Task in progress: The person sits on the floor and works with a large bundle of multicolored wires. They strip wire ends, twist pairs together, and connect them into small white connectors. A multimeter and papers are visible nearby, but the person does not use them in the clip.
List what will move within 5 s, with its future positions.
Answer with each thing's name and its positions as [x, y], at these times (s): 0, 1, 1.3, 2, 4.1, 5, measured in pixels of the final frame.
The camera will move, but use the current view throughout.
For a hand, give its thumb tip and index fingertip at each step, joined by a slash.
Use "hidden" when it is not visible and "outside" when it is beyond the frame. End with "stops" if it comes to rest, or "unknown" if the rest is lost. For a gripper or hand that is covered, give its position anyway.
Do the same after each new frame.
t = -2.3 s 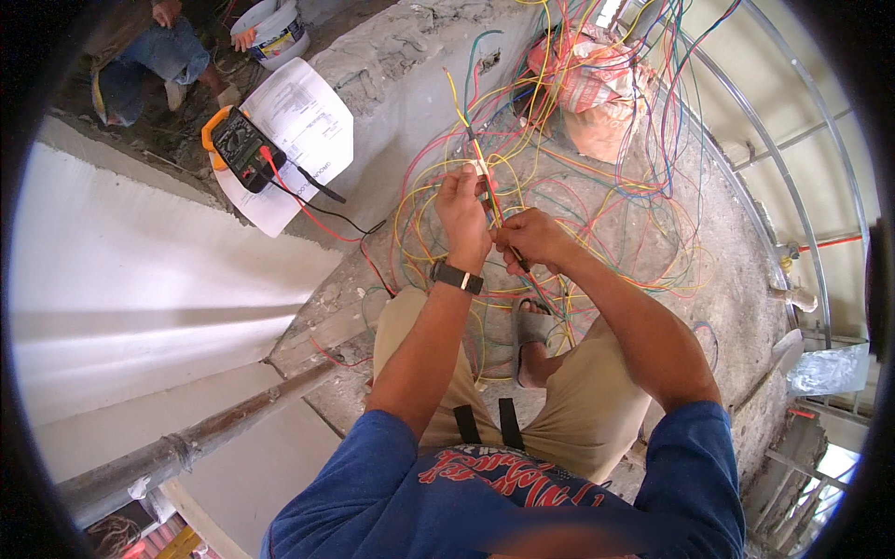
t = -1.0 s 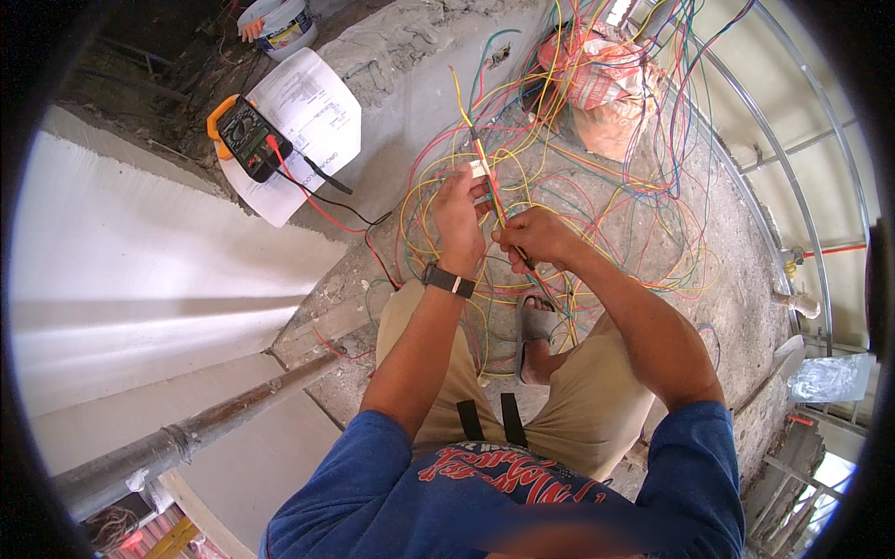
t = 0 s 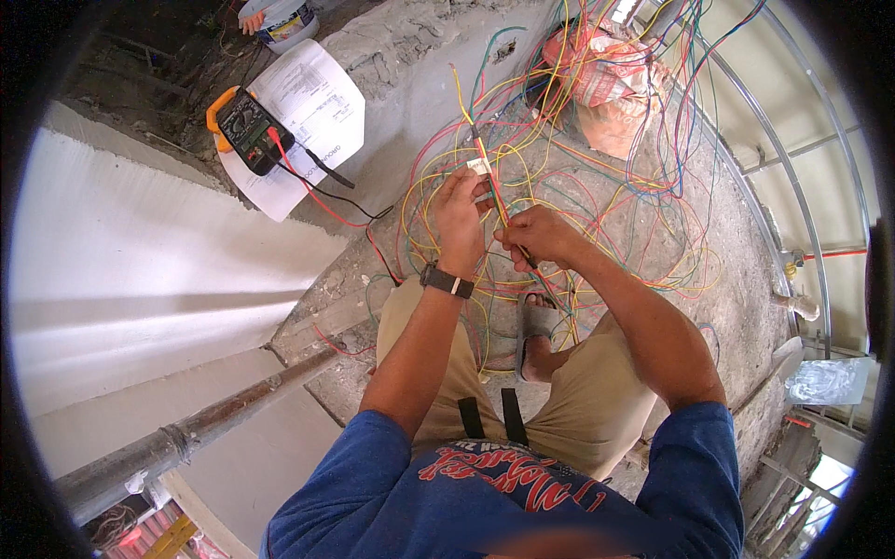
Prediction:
red, yellow and green wire bundle with white label: [489, 179] [489, 181] [489, 182] [490, 181] [780, 317] [615, 98]
left hand: [472, 174]/[478, 168] [477, 175]/[482, 175] [476, 173]/[482, 173] [473, 174]/[480, 173] outside/[742, 1] [593, 32]/[604, 34]
right hand: [497, 234]/[513, 251] [497, 237]/[513, 253] [497, 236]/[513, 253] [497, 236]/[514, 254] [755, 322]/[729, 338] [679, 290]/[664, 290]

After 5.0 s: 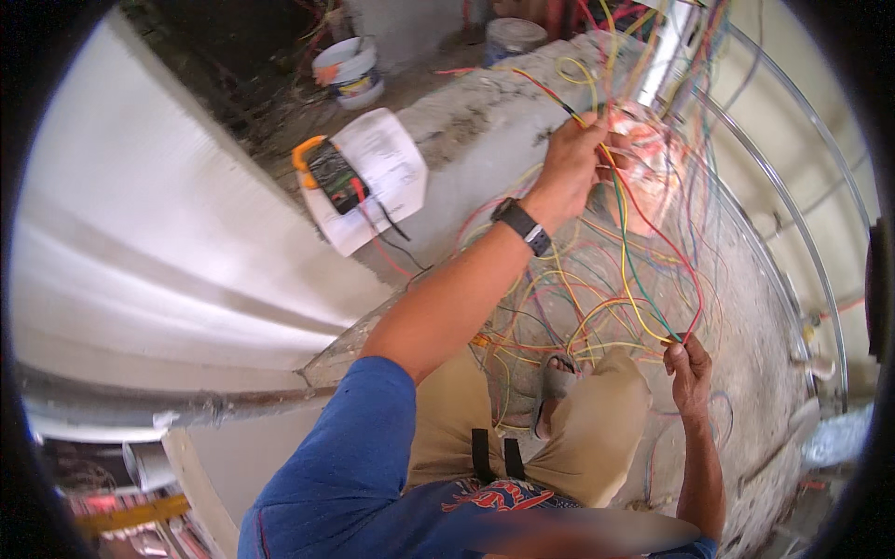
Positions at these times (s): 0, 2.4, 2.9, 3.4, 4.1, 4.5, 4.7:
red, yellow and green wire bundle with white label: [615, 179] [537, 218] [498, 210] stops
left hand: [602, 125]/[611, 125] [567, 184]/[559, 159] [437, 376]/[427, 356] [403, 427]/[408, 429] [425, 432]/[418, 429] [445, 429]/[441, 421] [435, 421]/[423, 410]
right hand: [676, 342]/[665, 345] [515, 116]/[514, 113] [549, 126]/[545, 111] [533, 292]/[531, 289] [519, 390]/[504, 373] [511, 380]/[499, 360] [514, 377]/[501, 355]

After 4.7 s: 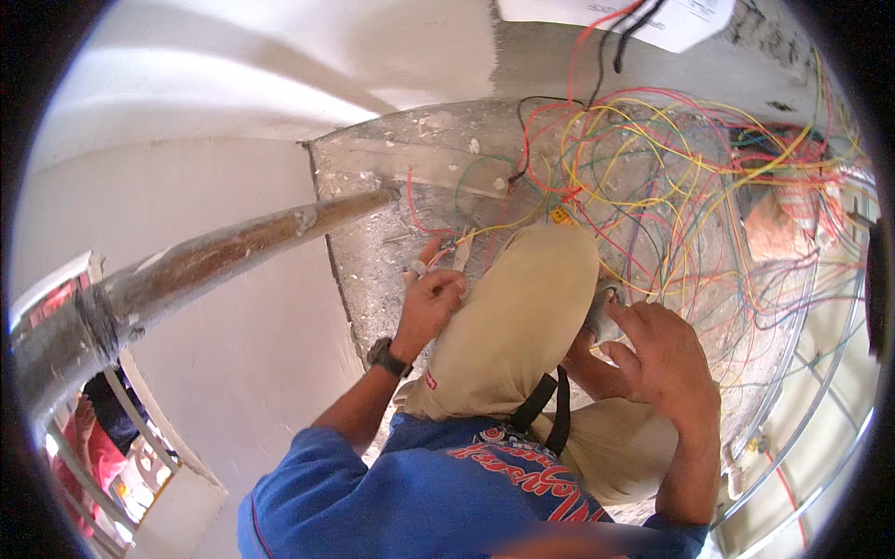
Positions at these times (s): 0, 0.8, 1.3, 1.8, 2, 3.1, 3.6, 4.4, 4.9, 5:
red, yellow and green wire bundle with long red end: [461, 235] [462, 251] [424, 258] [384, 322] [395, 304] [415, 281] [434, 282] stops
left hand: [458, 290]/[449, 264] [434, 241]/[450, 239] [370, 217]/[392, 245] [330, 288]/[358, 302] [326, 270]/[353, 279] [353, 263]/[357, 266] [377, 379]/[376, 371] [496, 494]/[495, 442] [455, 479]/[469, 449] [455, 484]/[470, 455]
right hand: [613, 349]/[617, 309] [610, 338]/[614, 305] [604, 327]/[606, 306] [485, 410]/[495, 395] [453, 430]/[463, 414] [560, 471]/[558, 472] [560, 479]/[555, 478] [590, 463]/[582, 460] [536, 454]/[529, 453] [538, 447]/[532, 445]

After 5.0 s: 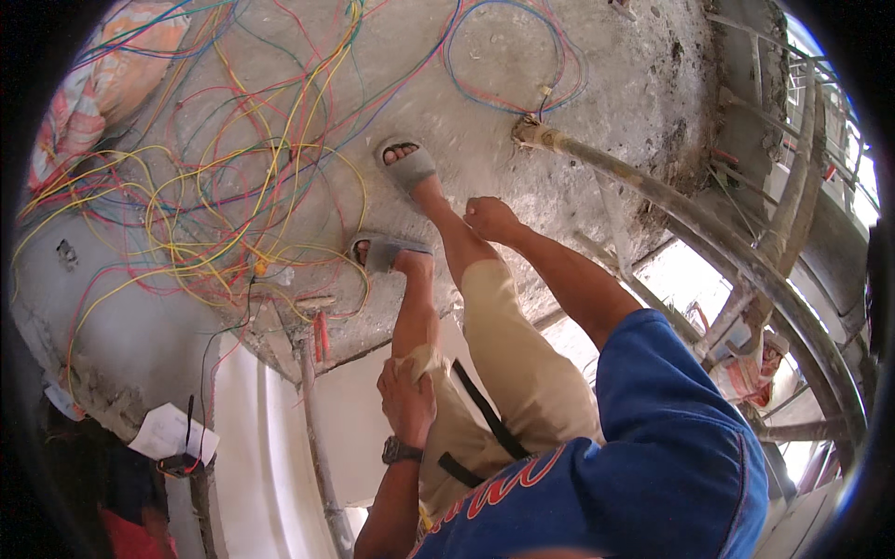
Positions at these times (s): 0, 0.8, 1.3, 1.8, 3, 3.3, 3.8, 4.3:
coiled blue, red and green wire bundle: [512, 56] [511, 68] [516, 12] [449, 40] [317, 117] [399, 4] [407, 0] hidden
yellow, red and green wire bundle with white tag: hidden hidden hidden hidden hidden hidden [85, 185] [95, 203]
left hand: [425, 377]/[408, 360] [397, 369]/[375, 357] [422, 367]/[403, 351] [468, 354]/[440, 344] [292, 264]/[299, 250] [130, 214]/[129, 208] [80, 192]/[78, 195] [71, 248]/[79, 236]
right hand: [468, 213]/[472, 212] [554, 97]/[552, 98] [532, 15]/[522, 9] [454, 123]/[453, 114] [335, 205]/[338, 197] [405, 66]/[412, 57] [419, 92]/[401, 82] [125, 199]/[122, 186]

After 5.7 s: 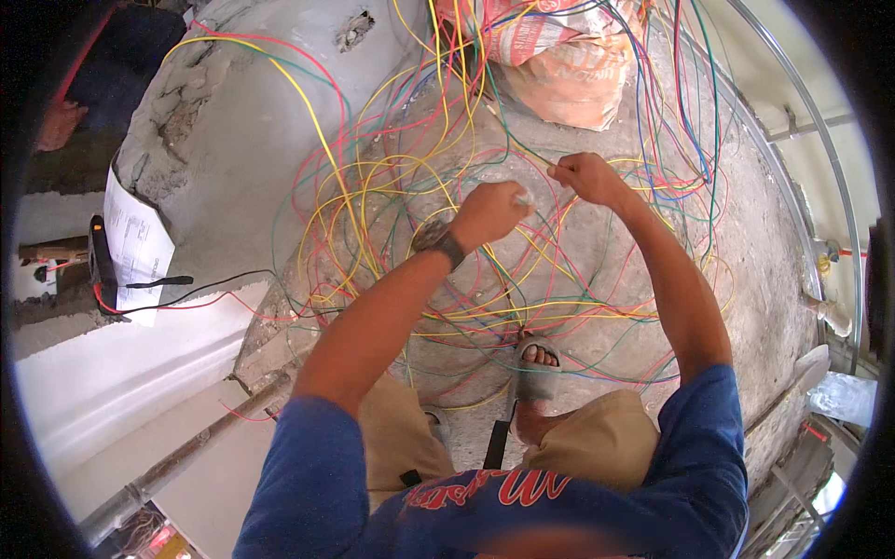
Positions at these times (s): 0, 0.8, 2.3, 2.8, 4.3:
yellow, red and green wire bundle with white tag: [534, 158] [552, 219] [602, 337] [612, 339] [345, 296]
left hand: [522, 201]/[514, 192] [555, 184]/[559, 191] [550, 247]/[551, 256] [514, 253]/[528, 251] [346, 394]/[365, 380]
right hand: [551, 173]/[563, 180] [554, 116]/[540, 129] [593, 355]/[576, 342] [632, 424]/[620, 407] [317, 315]/[323, 317]

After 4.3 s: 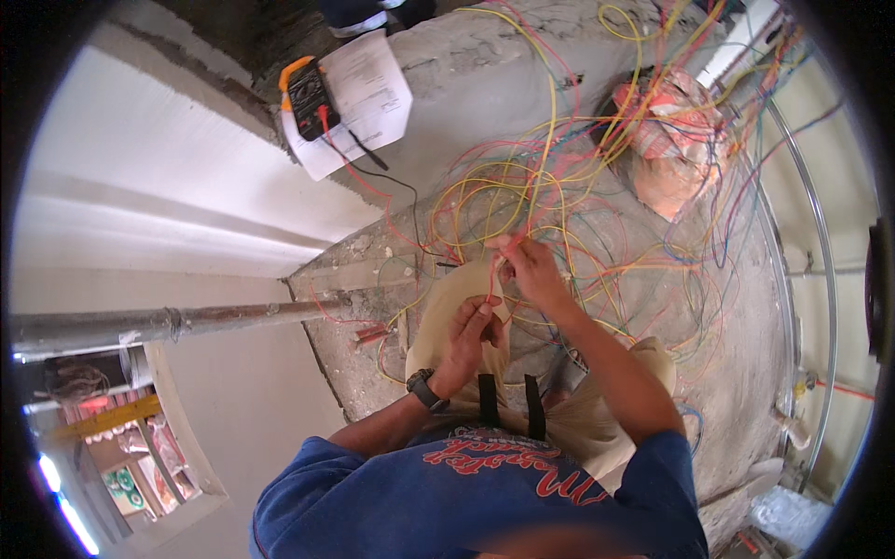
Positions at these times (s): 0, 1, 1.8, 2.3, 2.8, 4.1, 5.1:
yellow, red and green wire bundle with white tag: [524, 240] [545, 291] [559, 281] [590, 251] [604, 275] [627, 249] [614, 235]
left hand: [485, 308]/[499, 306] [351, 278]/[372, 272] [483, 335]/[495, 322] [513, 306]/[526, 292] [432, 320]/[453, 311] [479, 230]/[488, 222] [608, 242]/[607, 240]
right hand: [505, 242]/[491, 249] [425, 361]/[432, 350] [464, 363]/[468, 353] [591, 263]/[574, 265] [625, 269]/[614, 266] [658, 261]/[645, 259] [641, 249]/[625, 246]

